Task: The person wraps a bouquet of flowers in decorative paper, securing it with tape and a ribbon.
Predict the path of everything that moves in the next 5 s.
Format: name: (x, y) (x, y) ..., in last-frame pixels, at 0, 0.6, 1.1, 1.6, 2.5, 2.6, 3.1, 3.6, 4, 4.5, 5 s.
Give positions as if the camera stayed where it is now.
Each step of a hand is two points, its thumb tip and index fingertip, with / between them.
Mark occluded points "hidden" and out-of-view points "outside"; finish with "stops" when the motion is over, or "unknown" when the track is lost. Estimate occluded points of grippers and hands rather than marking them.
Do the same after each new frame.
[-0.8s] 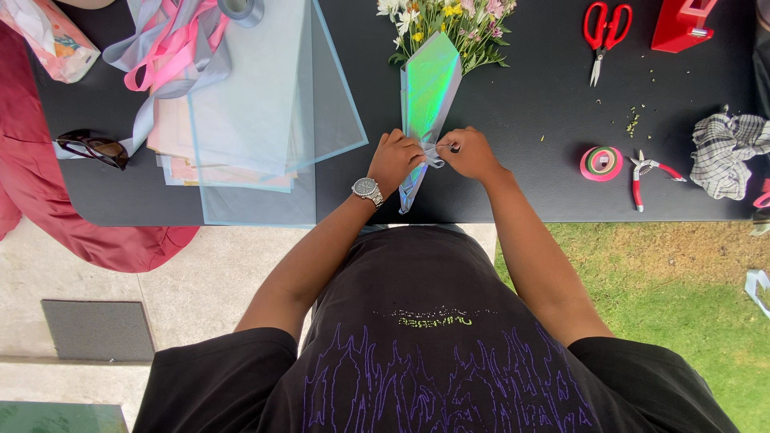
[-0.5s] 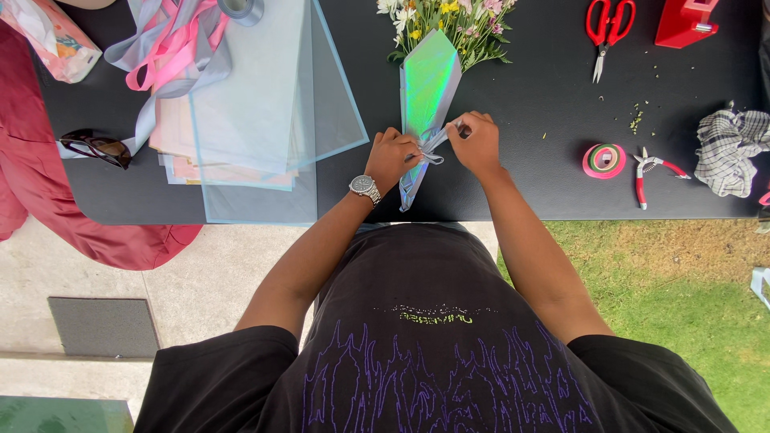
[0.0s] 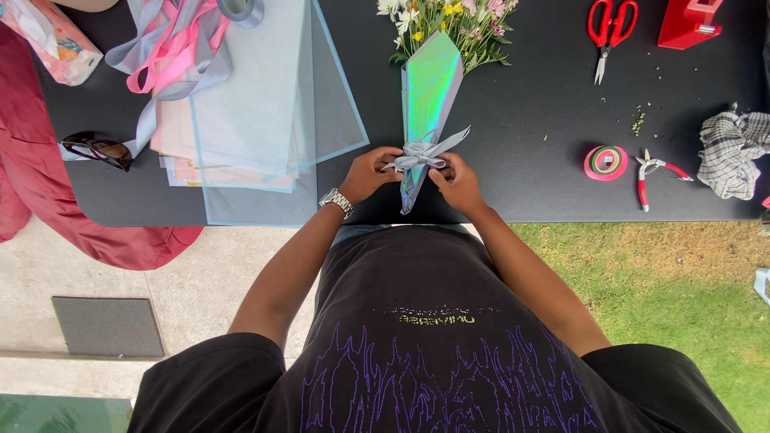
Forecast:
flower bouquet in iridescent wrap: (432, 81) (432, 81) (432, 81) (432, 81) (432, 81) (432, 81) (432, 81) (432, 81) (432, 81) (432, 81) (454, 90)
left hand: (403, 174)/(401, 149) (386, 159)/(387, 159) (422, 162)/(418, 159) (385, 131)/(392, 135) (409, 143)/(409, 134) (424, 163)/(421, 147) (405, 154)/(401, 157) (400, 160)/(403, 170) (407, 159)/(410, 166) (404, 160)/(407, 165) (396, 147)/(403, 168)
right hand: (432, 171)/(439, 155) (435, 161)/(439, 169) (439, 148)/(443, 151) (486, 149)/(466, 150) (474, 168)/(490, 152) (460, 161)/(462, 153) (427, 160)/(430, 159) (449, 156)/(436, 172) (450, 159)/(443, 170) (454, 162)/(447, 169) (420, 160)/(452, 156)

